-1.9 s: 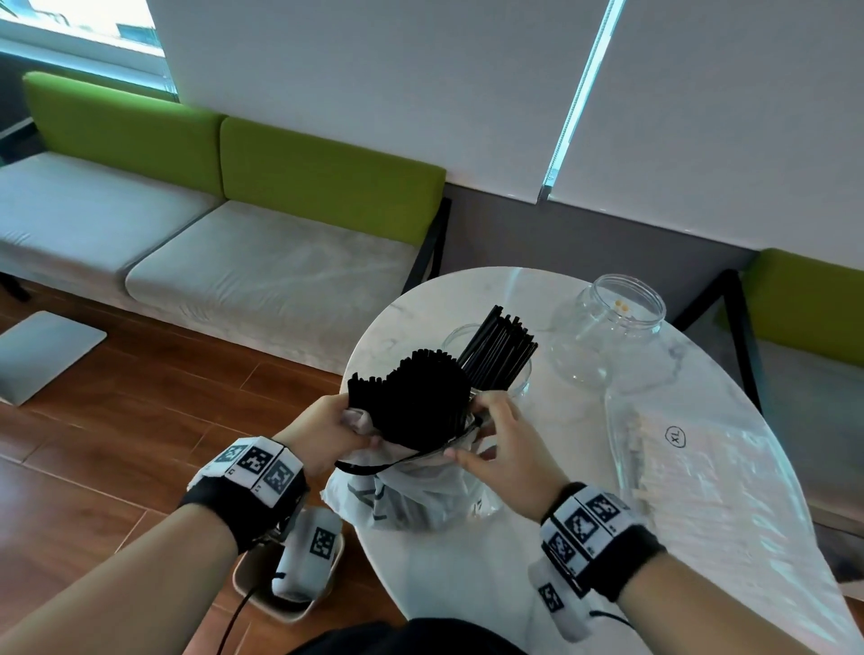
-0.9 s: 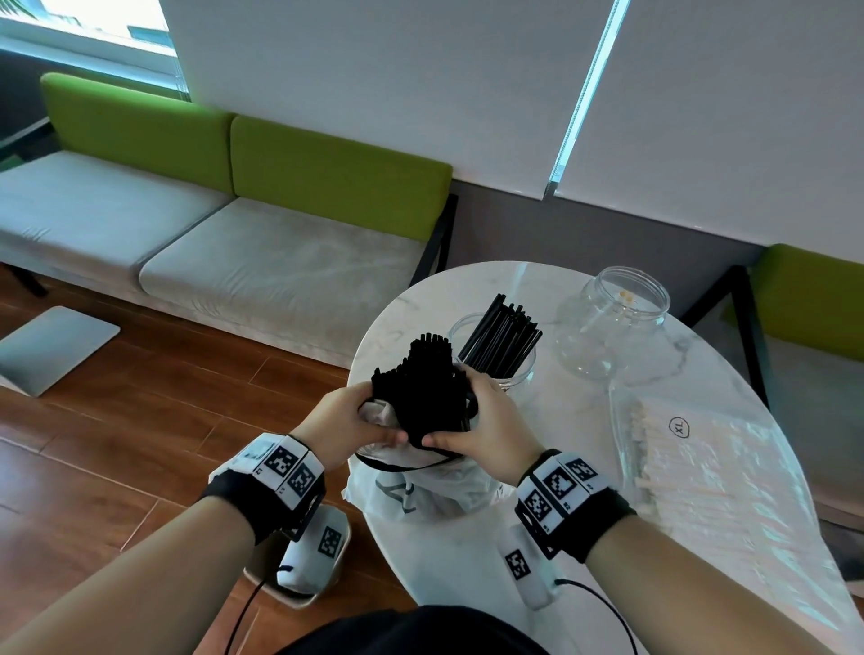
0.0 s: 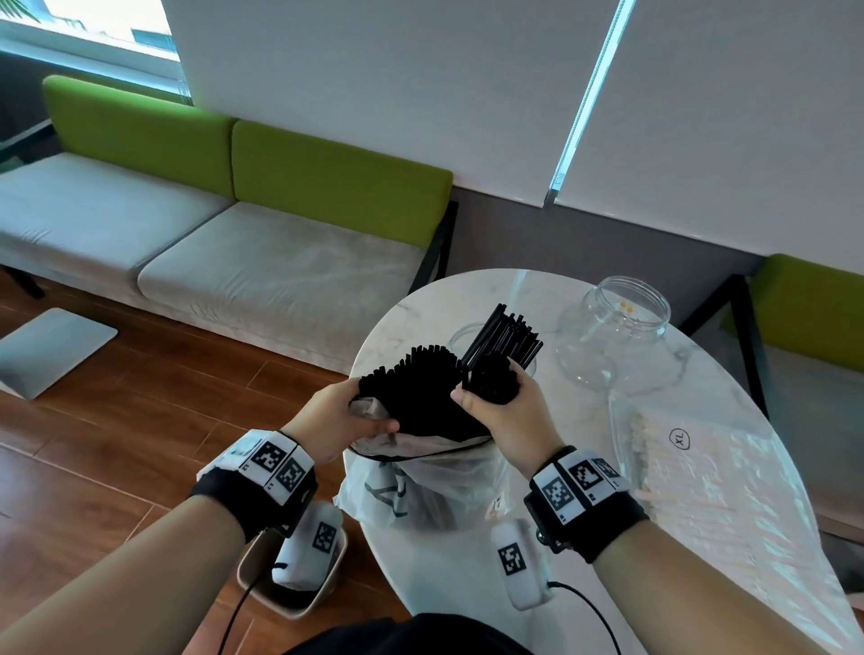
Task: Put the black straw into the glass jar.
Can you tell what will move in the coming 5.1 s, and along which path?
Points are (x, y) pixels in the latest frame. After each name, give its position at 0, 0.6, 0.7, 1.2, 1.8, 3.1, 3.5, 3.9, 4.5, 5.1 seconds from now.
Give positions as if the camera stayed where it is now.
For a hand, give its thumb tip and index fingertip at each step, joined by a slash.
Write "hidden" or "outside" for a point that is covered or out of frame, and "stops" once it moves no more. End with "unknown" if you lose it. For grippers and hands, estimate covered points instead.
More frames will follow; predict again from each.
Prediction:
handful of black straws: (491, 384) (516, 355) (524, 347) (594, 301) (493, 344) hidden hidden hidden hidden hidden
left hand: (400, 429)/(389, 395) (397, 415)/(389, 389) (398, 414)/(390, 387) (386, 408)/(383, 383) stops
right hand: (455, 393)/(469, 382) (493, 338)/(502, 330) (504, 325)/(513, 313) (634, 241)/(654, 236) (473, 322)/(484, 317) (524, 333)/(545, 302) (452, 337)/(483, 284) (481, 310)/(485, 290) (502, 299)/(488, 296) (489, 341)/(486, 332)

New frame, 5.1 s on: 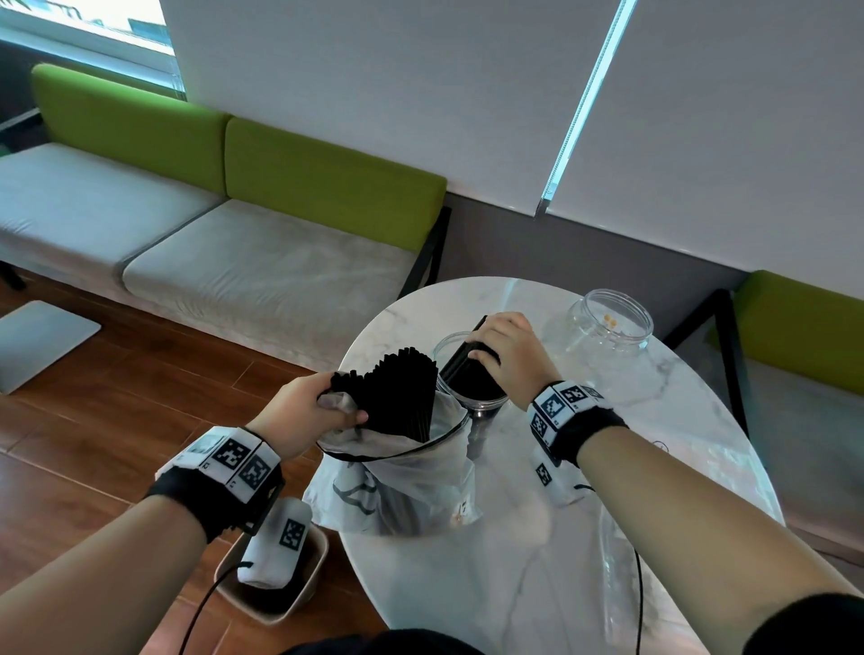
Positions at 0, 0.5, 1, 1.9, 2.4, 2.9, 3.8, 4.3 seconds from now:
translucent plastic zip bag: (396, 488) (395, 487) (394, 487) (392, 490) (383, 508) (384, 504) (395, 507) (401, 499)
large bunch of black straws: (396, 392) (396, 391) (395, 392) (395, 398) (401, 420) (392, 408) (393, 410) (405, 408)
handful of black straws: hidden hidden hidden hidden hidden hidden (463, 406) (498, 370)
left hand: (368, 419)/(362, 398) (369, 419)/(365, 395) (368, 419)/(366, 391) (368, 423)/(364, 391) (357, 444)/(373, 429) (384, 468)/(373, 380) (389, 455)/(376, 426) (392, 449)/(380, 423)
right hand: (473, 351)/(470, 342) (491, 336)/(496, 306) (456, 335)/(462, 319) (423, 430)/(439, 420) (389, 464)/(408, 426) (397, 446)/(418, 394) (435, 413)/(445, 410) (486, 355)/(474, 350)

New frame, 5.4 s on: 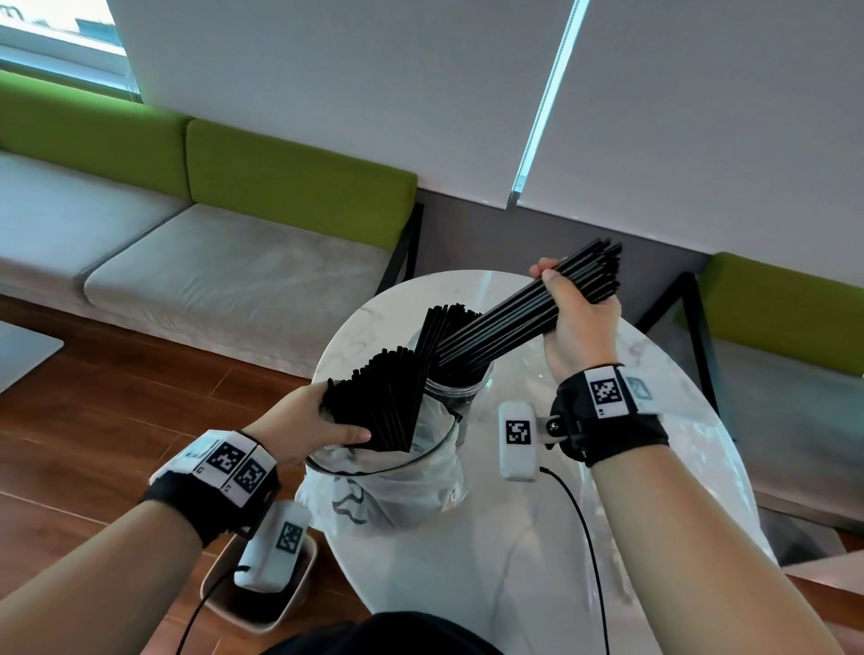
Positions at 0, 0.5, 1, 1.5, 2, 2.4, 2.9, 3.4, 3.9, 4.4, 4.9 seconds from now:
handful of black straws: (527, 311) (468, 339) hidden hidden hidden hidden hidden hidden hidden hidden hidden
right hand: (539, 278)/(544, 269) (446, 329)/(453, 325) (455, 312)/(438, 306) (428, 325)/(416, 317) (432, 339)/(430, 325) (468, 352)/(490, 310) (433, 338)/(465, 298) (433, 334)/(468, 279) (419, 330)/(449, 297) (421, 313)/(436, 305) (427, 319)/(433, 284)

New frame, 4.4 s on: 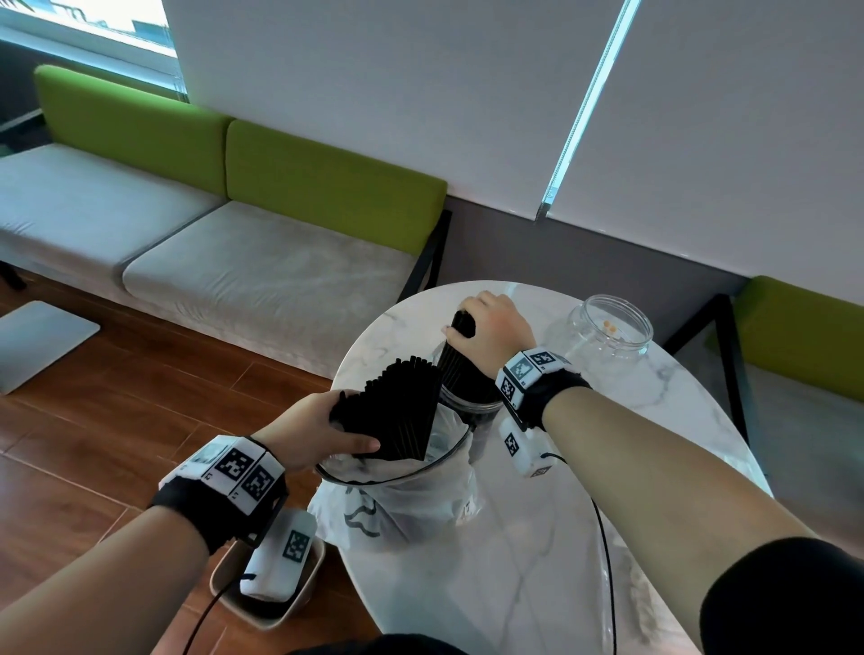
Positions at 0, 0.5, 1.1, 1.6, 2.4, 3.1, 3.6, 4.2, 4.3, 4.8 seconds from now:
translucent plastic zip bag: (397, 500) (396, 499) (388, 511) (387, 519) (398, 507) stops
large bunch of black straws: (393, 408) (392, 409) (393, 415) (372, 427) (385, 418) stops
handful of black straws: hidden hidden hidden (425, 404) (457, 396) (502, 370) (546, 329) (542, 317) (540, 307) (489, 345)
left hand: (376, 446)/(371, 398) (375, 449)/(371, 401) (375, 461)/(377, 406) (374, 464)/(378, 414) (380, 453)/(378, 400) (379, 452)/(379, 401) (382, 447)/(378, 395) stops
right hand: (447, 326)/(462, 317) (453, 333)/(461, 297) (403, 427)/(444, 354) (386, 420)/(409, 383) (424, 387)/(444, 370) (517, 294)/(540, 282) (606, 255)/(632, 256) (580, 242)/(604, 227) (557, 235)/(587, 216) (468, 324)/(474, 312)

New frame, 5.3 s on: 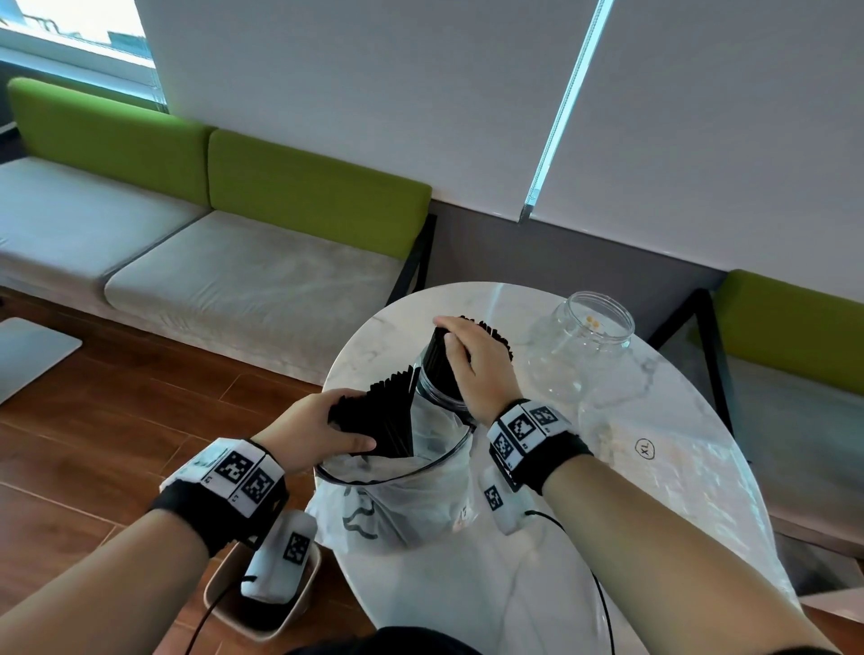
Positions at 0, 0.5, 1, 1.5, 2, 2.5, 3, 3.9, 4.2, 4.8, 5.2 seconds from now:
large bunch of black straws: (378, 416) (379, 415) (383, 416) (381, 412) (380, 412) (379, 411) (381, 411) (381, 412) (391, 428) (401, 430) (385, 429)
left hand: (374, 444)/(367, 393) (375, 444)/(372, 393) (376, 444)/(372, 396) (375, 441)/(369, 392) (373, 439)/(365, 392) (373, 440)/(365, 392) (374, 440)/(368, 391) (373, 443)/(369, 393) (379, 463)/(381, 406) (392, 461)/(402, 410) (396, 463)/(398, 399)
right hand: (449, 334)/(434, 320) (434, 361)/(429, 325) (432, 364)/(466, 301) (422, 343)/(450, 304) (431, 325)/(437, 313) (439, 336)/(468, 299) (427, 345)/(452, 319) (430, 359)/(436, 338) (408, 450)/(438, 375) (395, 464)/(408, 408) (404, 448)/(418, 406)

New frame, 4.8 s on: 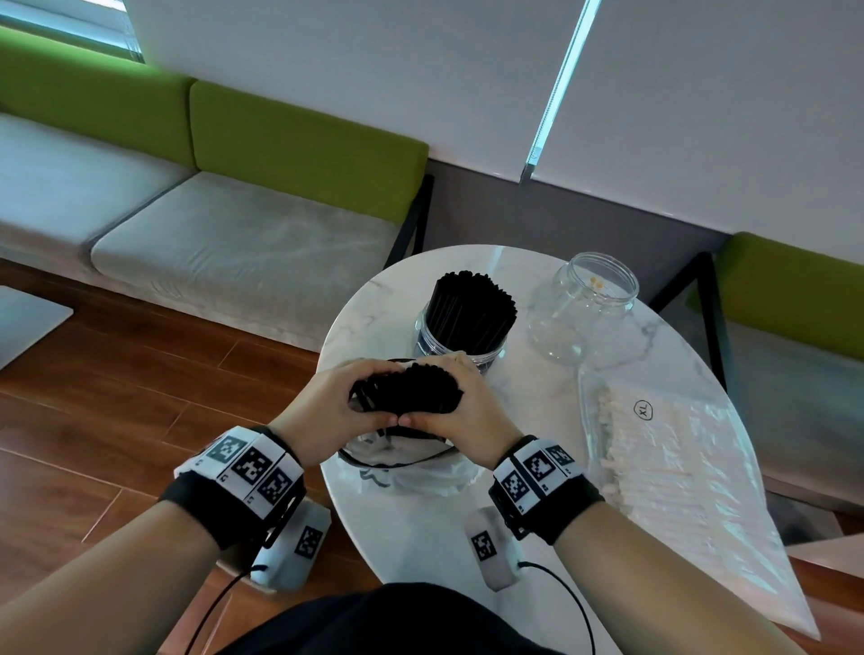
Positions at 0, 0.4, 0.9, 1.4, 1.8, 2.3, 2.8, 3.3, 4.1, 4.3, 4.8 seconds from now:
translucent plastic zip bag: (402, 466) (400, 466) (402, 461) (409, 455) (411, 448) (408, 450) (405, 450) (403, 449) (404, 446) (405, 447) (390, 465)
large bunch of black straws: (402, 390) (386, 391) (386, 388) (389, 381) stops
handful of black straws: hidden (436, 389) (461, 383) (505, 329) (537, 257) (470, 305) hidden hidden hidden hidden hidden
left hand: (393, 421)/(403, 370) (398, 423)/(398, 360) (391, 414)/(390, 354) (389, 405)/(388, 349) (392, 404)/(388, 346) (387, 403)/(386, 350) (384, 403)/(382, 350) (383, 401)/(383, 349) (385, 399)/(385, 348) (386, 400)/(384, 348) (379, 441)/(369, 336)
right hand: (396, 424)/(409, 368) (405, 408)/(419, 367) (433, 371)/(445, 373) (513, 277)/(499, 274) (556, 202)/(555, 198) (464, 262)/(463, 258) (466, 299)/(459, 268) (445, 322)/(458, 266) (418, 314)/(438, 264) (435, 289)/(442, 271) (410, 423)/(414, 409)

